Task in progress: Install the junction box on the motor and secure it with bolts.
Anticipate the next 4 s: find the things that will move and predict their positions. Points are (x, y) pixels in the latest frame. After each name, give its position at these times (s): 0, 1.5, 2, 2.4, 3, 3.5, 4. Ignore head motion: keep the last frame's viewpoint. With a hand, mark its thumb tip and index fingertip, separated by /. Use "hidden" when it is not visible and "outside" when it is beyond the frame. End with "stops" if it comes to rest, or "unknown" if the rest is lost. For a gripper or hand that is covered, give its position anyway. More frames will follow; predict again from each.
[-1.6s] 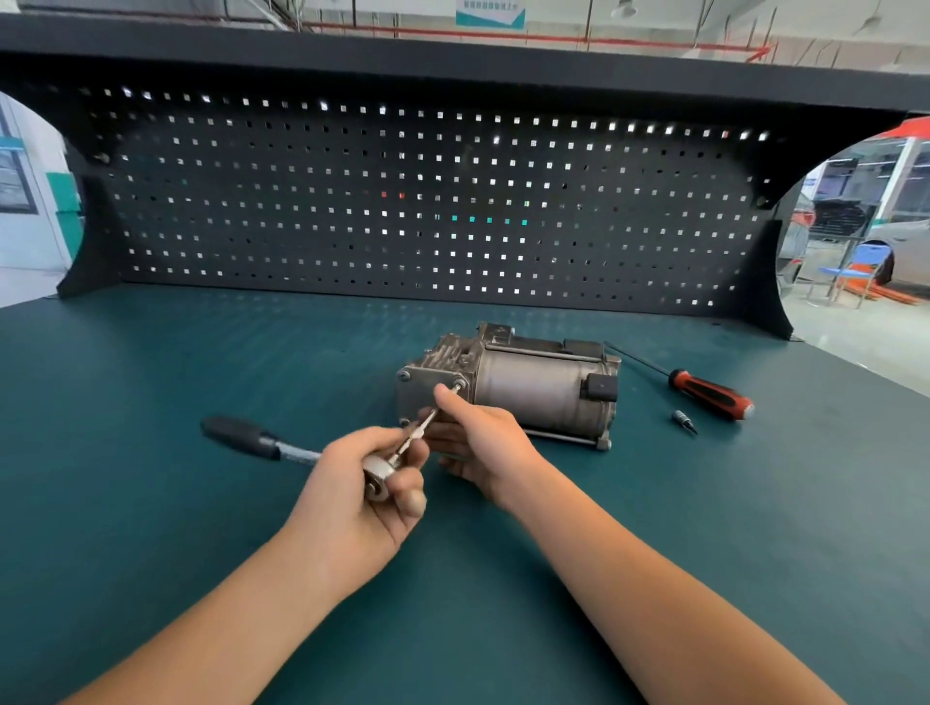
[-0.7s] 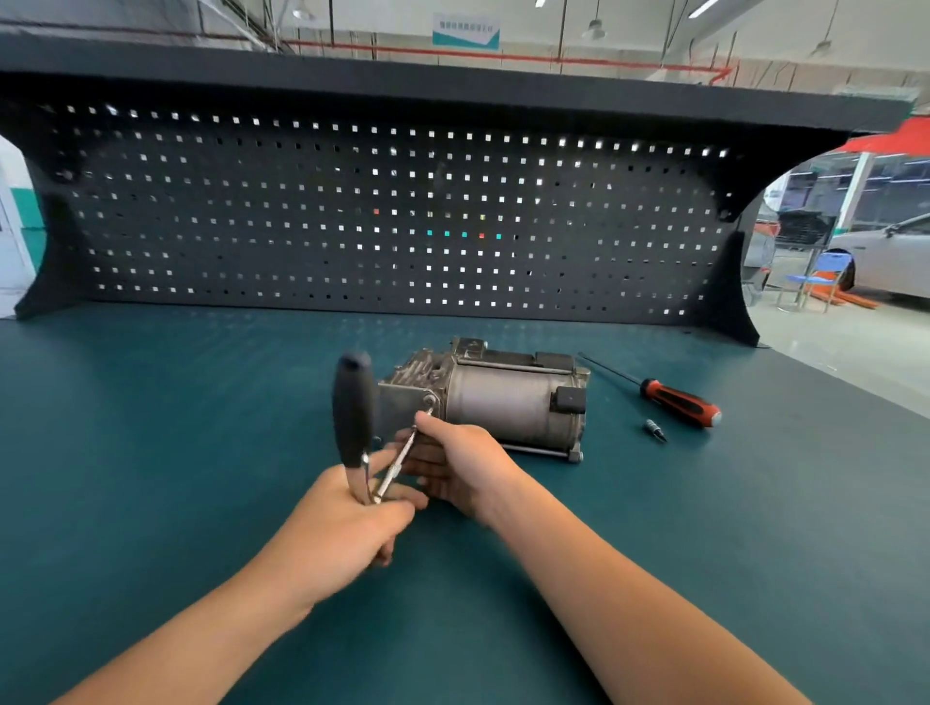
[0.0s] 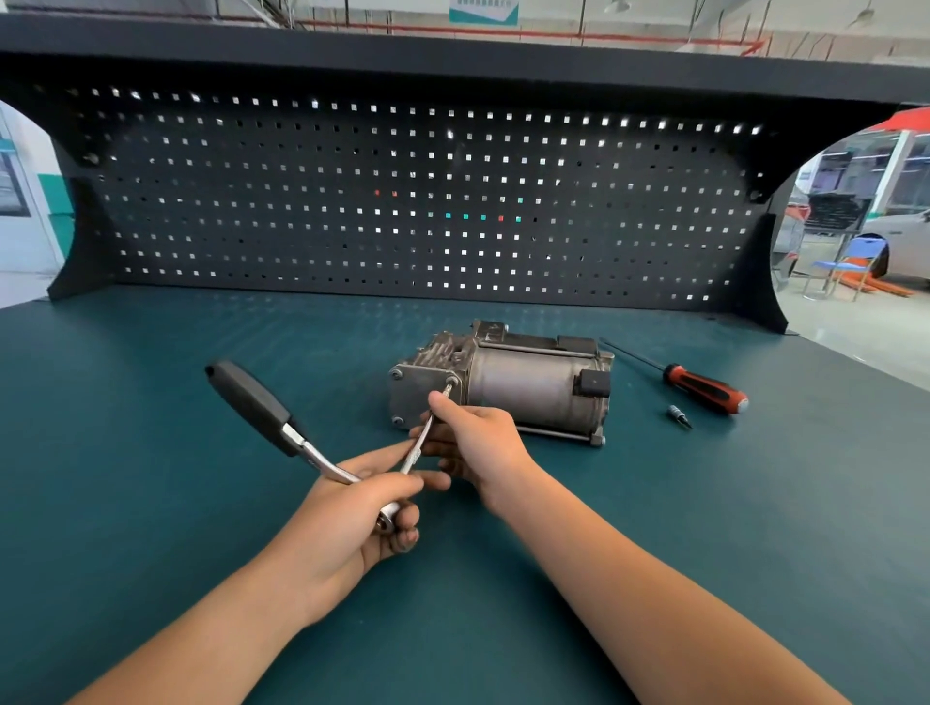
ratchet wrench with black handle and extension bit: (334, 471) (371, 433) (306, 452) (365, 434) (313, 426) (342, 436) (323, 411)
left hand: (420, 478)/(444, 440) (424, 458)/(433, 449) (412, 413)/(447, 417) (405, 462)/(439, 446) (415, 426)/(433, 403) (420, 493)/(459, 413) (396, 474)/(430, 427)
right hand: (425, 396)/(420, 419) (433, 384)/(421, 408) (428, 380)/(423, 405) (423, 383)/(411, 419) (471, 365)/(474, 390) (538, 424)/(531, 343) (538, 419)/(530, 339)

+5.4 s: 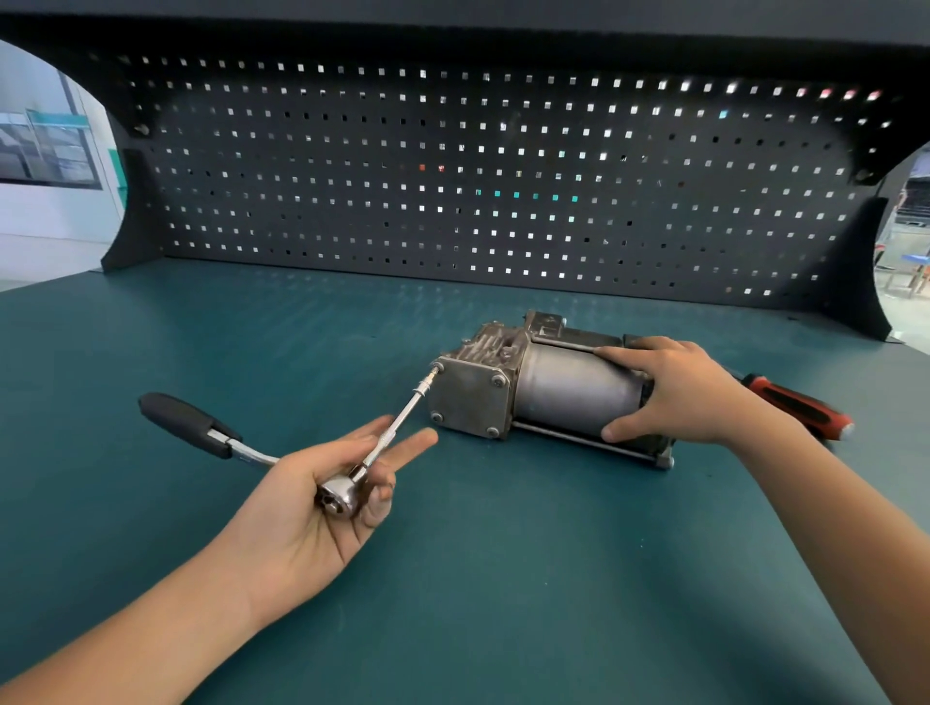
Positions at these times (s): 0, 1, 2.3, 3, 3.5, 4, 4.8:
ratchet wrench with black handle and extension bit: (272, 461) (271, 448) (272, 442) (275, 444) (279, 443) (298, 449) (358, 459)
left hand: (381, 447)/(409, 416) (377, 447)/(398, 414) (355, 475)/(362, 452) (359, 475)/(362, 455) (361, 477)/(365, 457) (374, 490)/(403, 483) (414, 512)/(448, 522)
right hand: (595, 436)/(586, 342) (595, 429)/(585, 340) (593, 421)/(589, 336) (593, 405)/(588, 338) stops

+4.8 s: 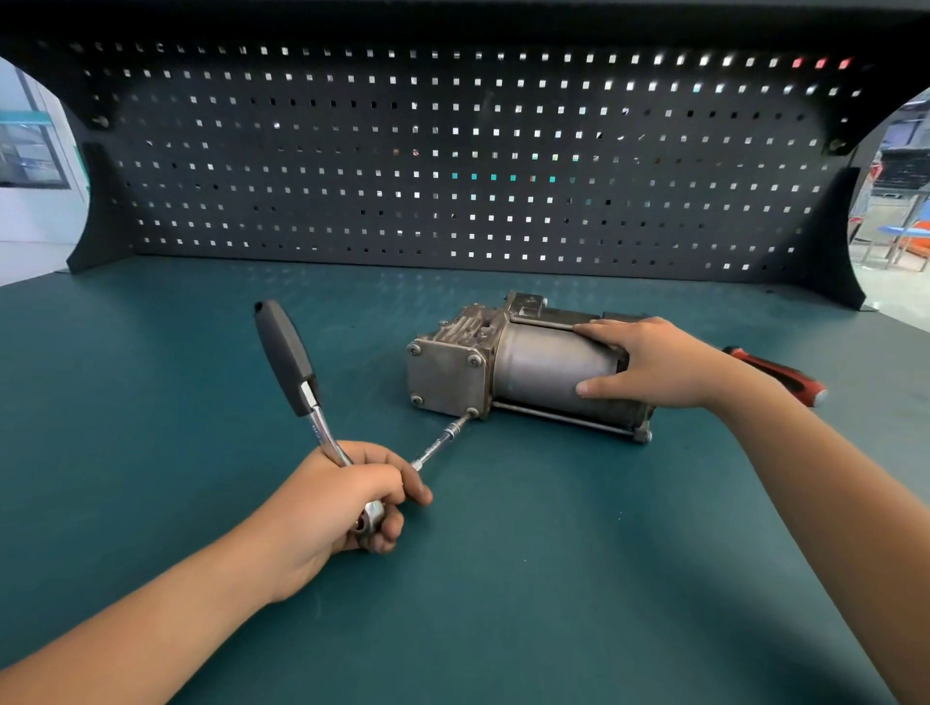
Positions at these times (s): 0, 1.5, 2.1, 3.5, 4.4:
ratchet wrench with black handle and extension bit: (331, 448) (329, 437) (202, 410) (324, 448) (386, 425)
gray and black motor assembly: (525, 365) (527, 364) (505, 380) (463, 340) (463, 340)
left hand: (393, 498)/(424, 505) (395, 484)/(418, 486) (317, 416)/(310, 400) (420, 465)/(435, 462) (441, 465)/(478, 475)
right hand: (568, 382)/(565, 316) (574, 402)/(572, 306) (569, 453)/(559, 325) (451, 376)/(432, 395) (452, 358)/(433, 384)

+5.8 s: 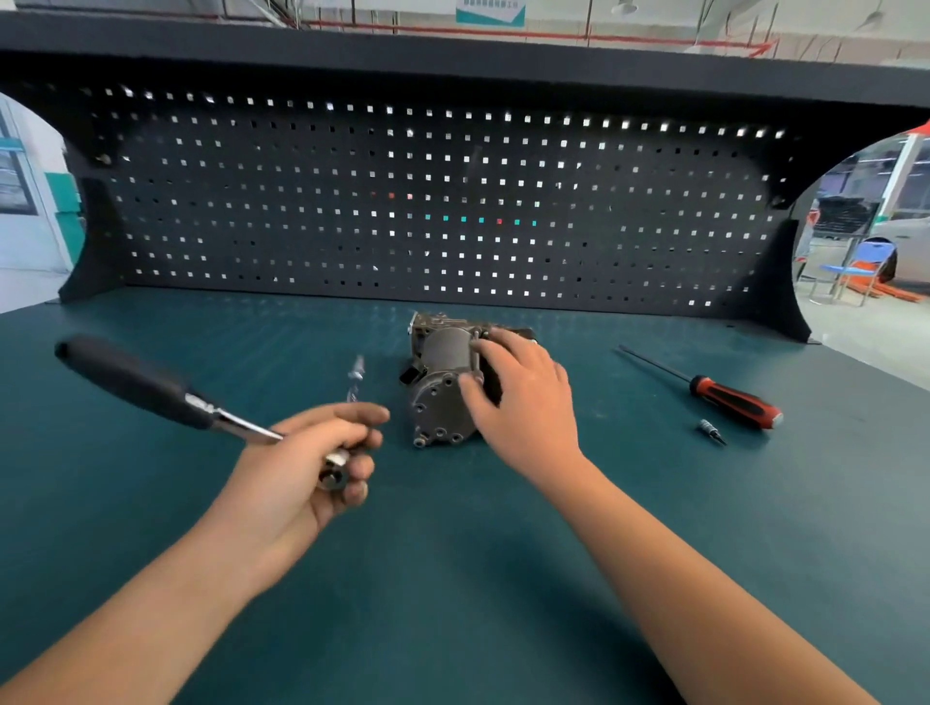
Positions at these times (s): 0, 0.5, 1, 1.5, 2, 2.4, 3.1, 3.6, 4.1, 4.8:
ratchet wrench with black handle and extension bit: (262, 435) (292, 452) (301, 461) (301, 450) (302, 443) (292, 419) (370, 440) (308, 431) (351, 438) (309, 413)
gray and black motor assembly: (458, 378) (467, 372) (503, 366) (508, 362) (512, 361) (459, 389) (444, 387) (422, 419) stops
left hand: (365, 434)/(387, 423) (334, 439)/(363, 429) (348, 450)/(380, 440) (356, 446)/(382, 420) (354, 437)/(378, 408) (364, 391)/(378, 366) (386, 415)/(396, 446) (335, 409)/(323, 450) (362, 411)/(349, 457) (328, 414)/(316, 437)
right hand: (459, 372)/(469, 344) (517, 380)/(503, 372) (576, 390)/(593, 343) (635, 382)/(655, 327) (625, 385)/(606, 338) (518, 463)/(500, 404) (524, 354)/(497, 350) (520, 399)/(515, 377) stops

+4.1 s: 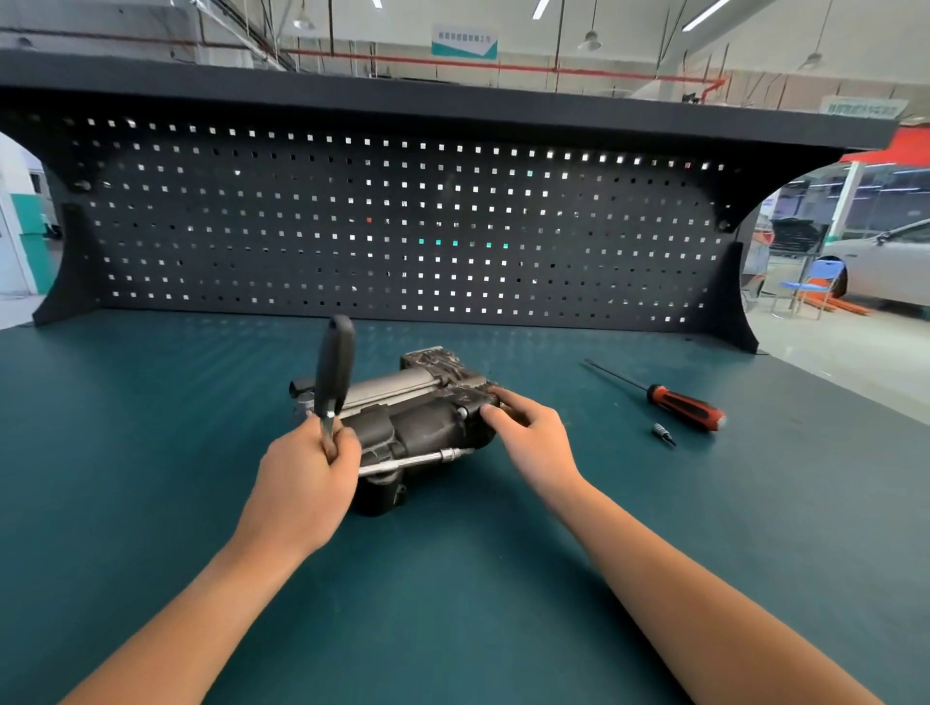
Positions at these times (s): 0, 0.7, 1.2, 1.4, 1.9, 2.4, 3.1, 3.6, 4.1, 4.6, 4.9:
ratchet wrench with black handle and extension bit: (330, 443) (291, 422) (282, 426) (294, 427) (289, 428) (289, 440) (290, 418) (281, 428) (299, 432) (280, 421) (284, 426)
left hand: (340, 419)/(328, 461) (308, 423)/(297, 444) (303, 425)/(298, 448) (326, 424)/(322, 443) (314, 412)/(305, 444) (310, 420)/(308, 452) (316, 410)/(305, 433) (313, 411)/(302, 445) (317, 402)/(313, 439) (314, 416)/(302, 439) (327, 413)/(313, 439)
right hand: (484, 404)/(485, 383) (484, 405)/(486, 384) (482, 404)/(485, 383) (483, 403)/(484, 382) (469, 420)/(473, 389) (450, 419)/(476, 386) (448, 416)/(484, 388) (451, 426)/(473, 391) stops

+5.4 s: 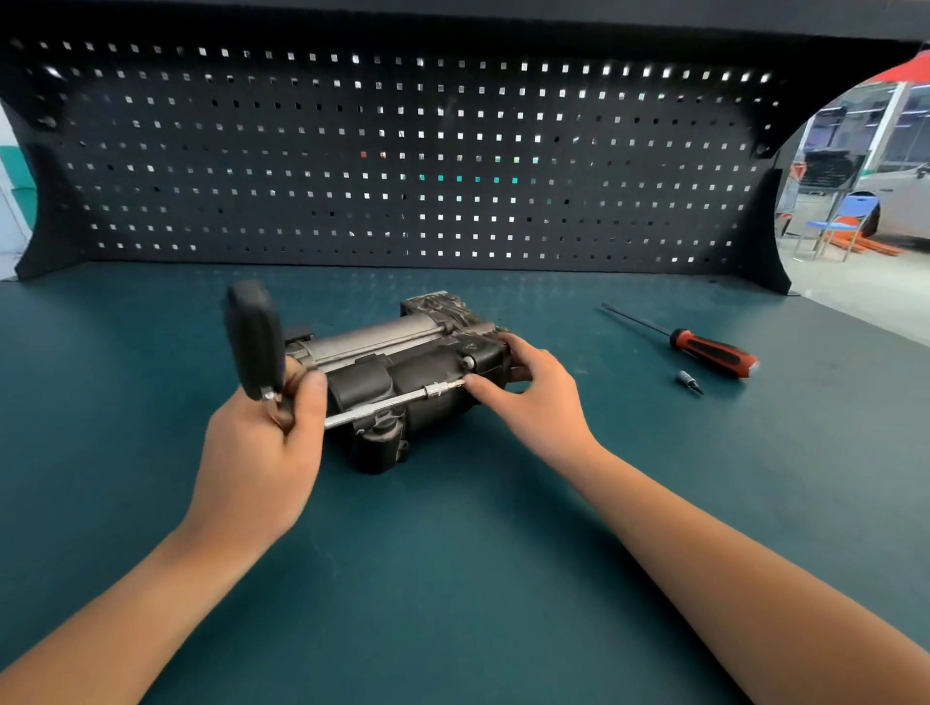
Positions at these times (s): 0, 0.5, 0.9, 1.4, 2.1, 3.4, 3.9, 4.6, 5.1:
ratchet wrench with black handle and extension bit: (279, 413) (324, 431) (321, 496) (292, 418) (304, 415) (289, 400) (292, 398) (302, 405) hidden
left hand: (319, 370)/(316, 399) (348, 406)/(326, 413) (361, 409)/(342, 418) (341, 380)/(330, 406) (337, 377)/(328, 415) (267, 235)/(255, 219) (240, 188)/(235, 272) (287, 251)/(253, 333) unknown
right hand: (463, 374)/(491, 327) (453, 374)/(489, 327) (453, 373)/(489, 327) (455, 369)/(487, 331) (460, 377)/(485, 331) (413, 388)/(410, 372) (449, 335)/(463, 304) (469, 331)/(461, 311) (475, 315)/(475, 297)

